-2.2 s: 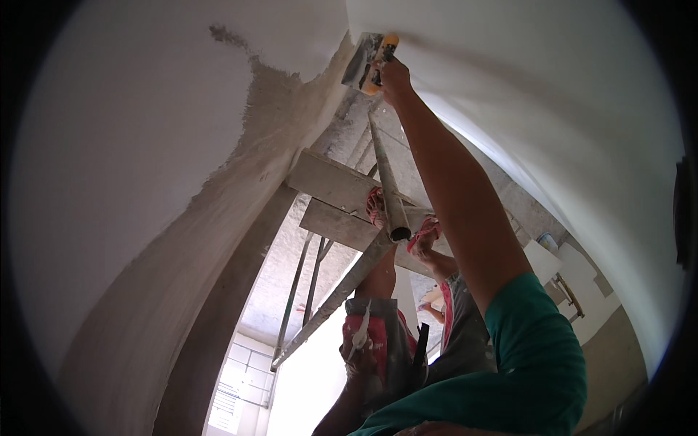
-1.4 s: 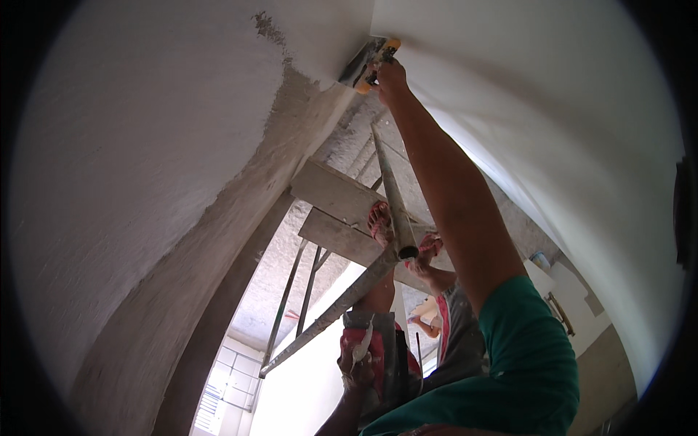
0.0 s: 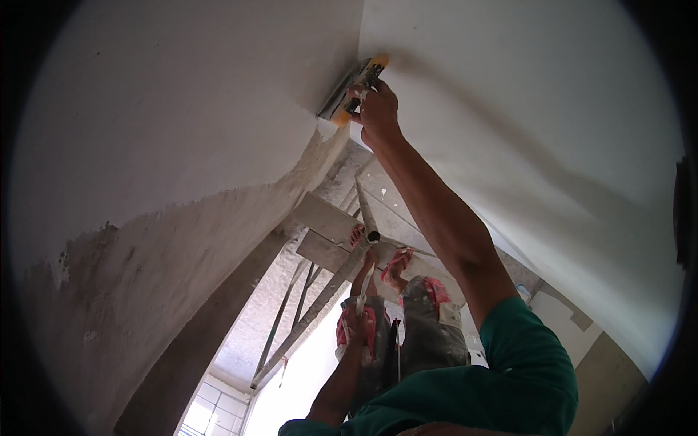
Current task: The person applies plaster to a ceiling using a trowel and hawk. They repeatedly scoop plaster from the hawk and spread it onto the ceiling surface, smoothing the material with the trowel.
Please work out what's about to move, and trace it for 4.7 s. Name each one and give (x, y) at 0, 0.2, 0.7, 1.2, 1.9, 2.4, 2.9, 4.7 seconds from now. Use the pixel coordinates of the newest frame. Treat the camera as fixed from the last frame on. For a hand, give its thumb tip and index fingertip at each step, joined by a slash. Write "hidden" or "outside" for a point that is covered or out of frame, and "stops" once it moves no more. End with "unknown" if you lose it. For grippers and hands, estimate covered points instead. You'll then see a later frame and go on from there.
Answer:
wide plastering blade with yellow and black grip: (352, 90) (374, 96) (355, 139) (352, 124) (355, 89) (374, 146) (346, 135) (350, 128)
small putty knife with pale handle: (362, 299) (360, 299) (346, 308) (344, 310) (360, 298) (357, 304) (352, 313) (349, 313)
left hand: (365, 313)/(359, 304) (363, 312)/(359, 306) (350, 317)/(349, 315) (349, 316)/(346, 313) (362, 313)/(357, 304) (359, 313)/(358, 309) (352, 319)/(352, 317) (349, 319)/(346, 317)
right hand: (352, 90)/(357, 81) (381, 106)/(385, 92) (363, 139)/(361, 135) (354, 123)/(356, 120) (354, 89)/(365, 78) (373, 151)/(378, 142) (347, 135)/(350, 131) (350, 127)/(353, 123)

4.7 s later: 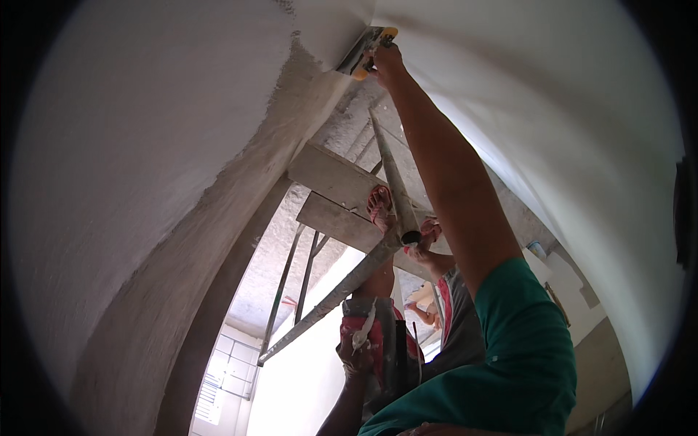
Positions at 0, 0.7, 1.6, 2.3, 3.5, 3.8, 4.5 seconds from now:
wide plastering blade with yellow and black grip: (366, 51) (380, 61) (371, 6) outside (357, 41) outside (495, 333)
small putty knife with pale handle: (364, 329) (371, 323) (371, 314) (385, 315) (382, 318) (389, 313) (449, 295)
left hand: (364, 339)/(361, 333) (366, 336)/(365, 331) (372, 330)/(367, 319) (388, 332)/(384, 324) (382, 332)/(379, 322) (389, 332)/(385, 320) (444, 335)/(440, 324)
right hand: (367, 50)/(372, 43) (380, 57)/(388, 54) (363, 5)/outside unknown

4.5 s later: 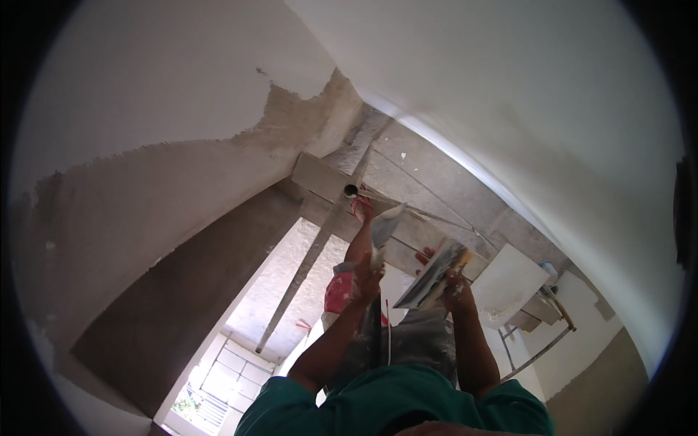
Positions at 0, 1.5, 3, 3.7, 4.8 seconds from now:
wide plastering blade with yellow and black grip: (434, 275) (472, 284) (398, 319) (427, 339) (460, 359)
small putty knife with pale handle: (383, 233) (526, 262) (545, 313) (534, 348) (538, 379)
left hand: (382, 269)/(380, 260) (456, 323)/(454, 311) (391, 329)/(388, 319) (416, 349)/(420, 351) (445, 372)/(450, 369)
right hand: (448, 276)/(439, 258) (492, 305)/(490, 295) (530, 336)/(532, 331) (526, 372)/(532, 354) (540, 386)/(551, 376)

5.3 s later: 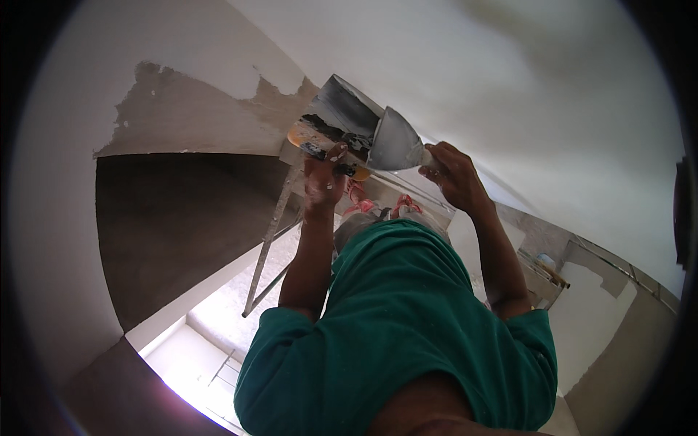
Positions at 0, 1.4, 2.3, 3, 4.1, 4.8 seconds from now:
wide plastering blade with yellow and black grip: (335, 128) (372, 134) (385, 199) (449, 176) (382, 186) (417, 234)
small putty knife with pale handle: (400, 146) (412, 180) (412, 226) (428, 282) (361, 269) (347, 282)
left hand: (341, 153)/(329, 128) (353, 141)/(359, 121) (367, 199)/(384, 189) (429, 167)/(444, 154) (378, 187)/(377, 186) (421, 234)/(419, 228)
right hand: (424, 169)/(427, 147) (407, 202)/(410, 209) (397, 240)/(417, 242) (404, 283)/(416, 292) (339, 268)/(351, 274) (338, 273)/(336, 278)

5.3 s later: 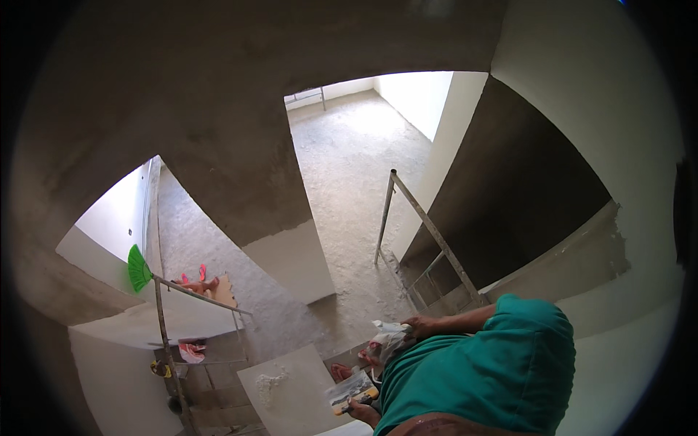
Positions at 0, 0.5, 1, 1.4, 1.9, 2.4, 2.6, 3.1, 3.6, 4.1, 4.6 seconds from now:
wide plastering blade with yellow and black grip: (352, 392) (347, 394) (258, 405) (268, 404) (281, 377) (268, 368) (277, 369) (295, 383) (289, 373) (276, 378) (267, 387)
small putty knife with pale handle: (390, 328) (400, 338) (419, 341) (405, 336) (325, 314) (316, 304) stops
left hand: (347, 400)/(349, 396) (351, 404)/(348, 400) (266, 406)/(262, 407) (274, 404)/(267, 405) (284, 382)/(279, 377) (270, 372)/(266, 368) (276, 375)/(275, 369) (297, 386)/(292, 379) (289, 377)/(285, 372) (279, 383)/(276, 377) (273, 391)/(268, 387)
right hand: (405, 341)/(400, 330) (410, 355)/(410, 346) (421, 362)/(423, 359) (408, 353)/(411, 349) (329, 320)/(331, 316) (321, 310)/(324, 308) stops

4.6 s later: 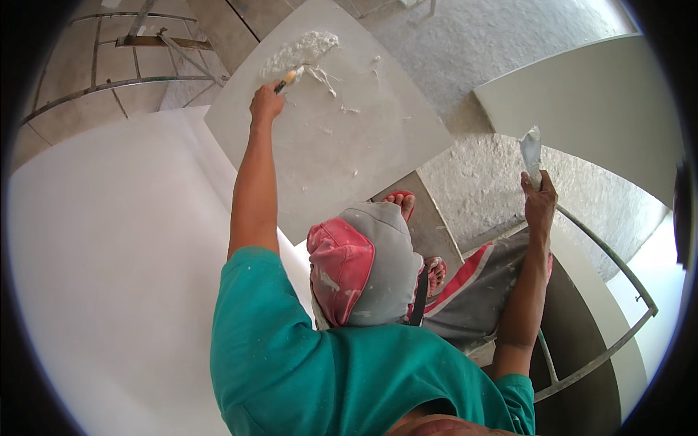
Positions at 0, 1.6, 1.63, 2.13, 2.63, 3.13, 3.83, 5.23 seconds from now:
wide plastering blade with yellow and black grip: (284, 82) (328, 87) (320, 85) (303, 108) (283, 84) (318, 104) (288, 97) (285, 108)
small putty knife with pale handle: (531, 156) (530, 157) (530, 157) (529, 157) (532, 160) (530, 159) (526, 160) (347, 97)
left hand: (280, 97)/(286, 84) (318, 94)/(324, 83) (310, 93)/(315, 82) (299, 121)/(303, 109) (285, 96)/(286, 89) (319, 114)/(321, 98) (285, 112)/(288, 100) (295, 123)/(286, 107)
right hand: (524, 174)/(529, 177) (526, 177)/(530, 180) (525, 177)/(530, 180) (523, 177)/(528, 180) (525, 179)/(530, 183) (524, 177)/(529, 179) (521, 179)/(527, 184) (371, 121)/(376, 111)

